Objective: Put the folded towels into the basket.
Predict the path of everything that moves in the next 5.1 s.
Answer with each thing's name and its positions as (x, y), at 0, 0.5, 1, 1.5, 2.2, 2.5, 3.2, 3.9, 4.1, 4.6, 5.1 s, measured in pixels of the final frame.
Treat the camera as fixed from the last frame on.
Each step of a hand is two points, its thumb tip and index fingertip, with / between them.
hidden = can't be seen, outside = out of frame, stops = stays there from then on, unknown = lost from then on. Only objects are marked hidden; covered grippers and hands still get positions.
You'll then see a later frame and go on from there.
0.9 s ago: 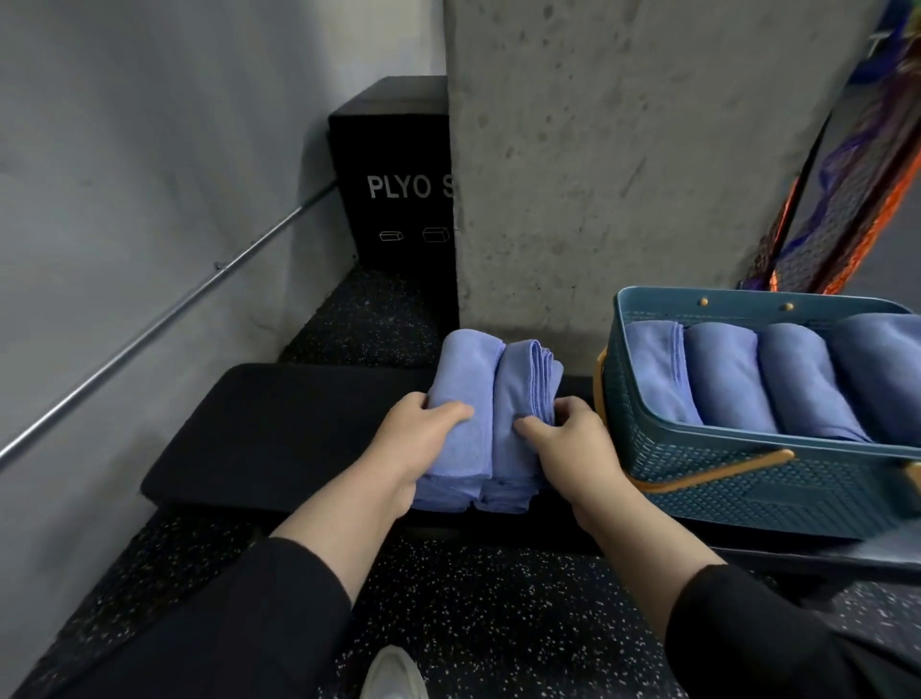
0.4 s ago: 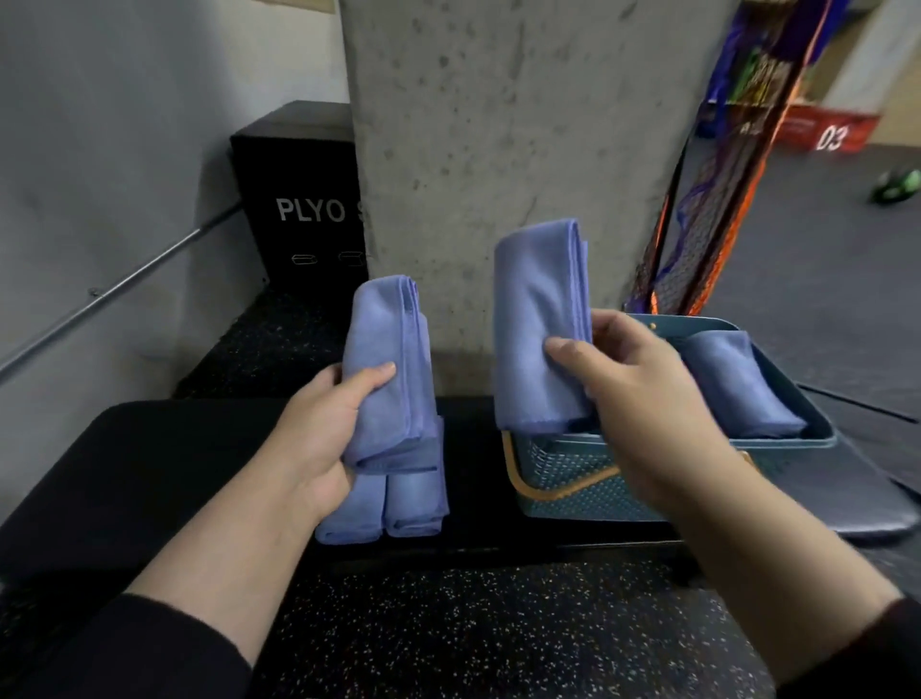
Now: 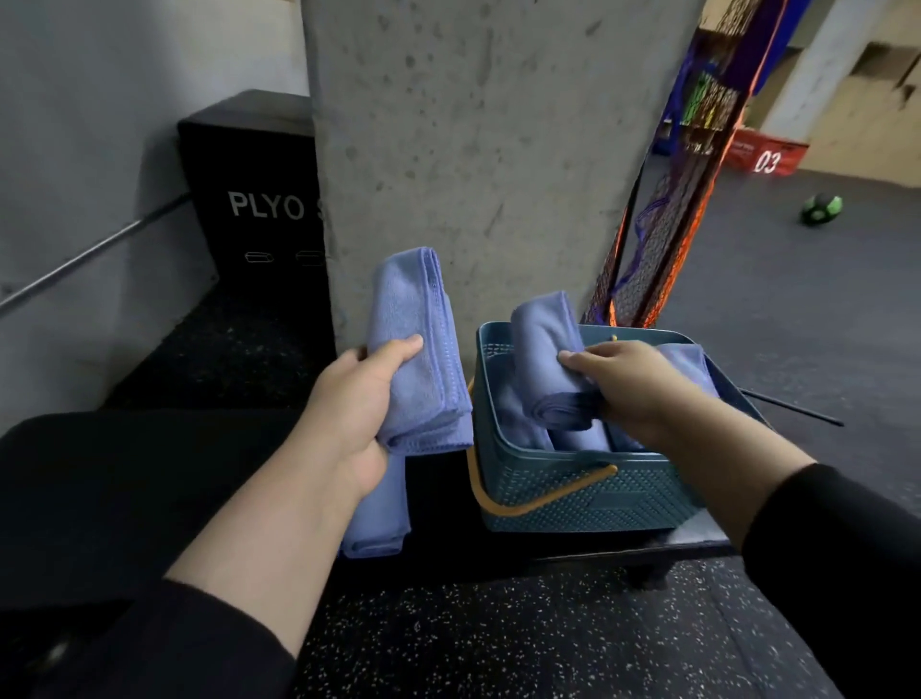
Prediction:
folded blue towel: (551, 360) (527, 384) stops
folded blue towel: (420, 350) (419, 341) (481, 325) (595, 358) (580, 383) stops
folded blue towel: (378, 516) (378, 516) (378, 516) (378, 516) (378, 516) (378, 516) (359, 420) (629, 375) (628, 377) (640, 380) (652, 383)
folded blue towel: (315, 470) (315, 470) (315, 470) (315, 470) (315, 470) (315, 470) (295, 424) (466, 351) (482, 348) (669, 346) (704, 373)
left hand: (423, 339)/(420, 343) (421, 329)/(419, 332) (479, 326)/(471, 319) (518, 349)/(516, 310) (306, 374)/(317, 357) (288, 444)/(270, 424) (310, 405)/(303, 413) (461, 333)/(450, 332) (476, 331)/(461, 330) (622, 334)/(639, 348) (556, 387)/(552, 358)
right hand: (550, 352)/(558, 381) (536, 372)/(548, 343) (562, 295)/(546, 321) (600, 343)/(590, 338) (444, 338)/(442, 329) (368, 464)/(406, 460) (345, 419)/(370, 399) (626, 365)/(644, 389) (624, 370)/(657, 388) (654, 332)/(642, 323) (706, 373)/(725, 361)

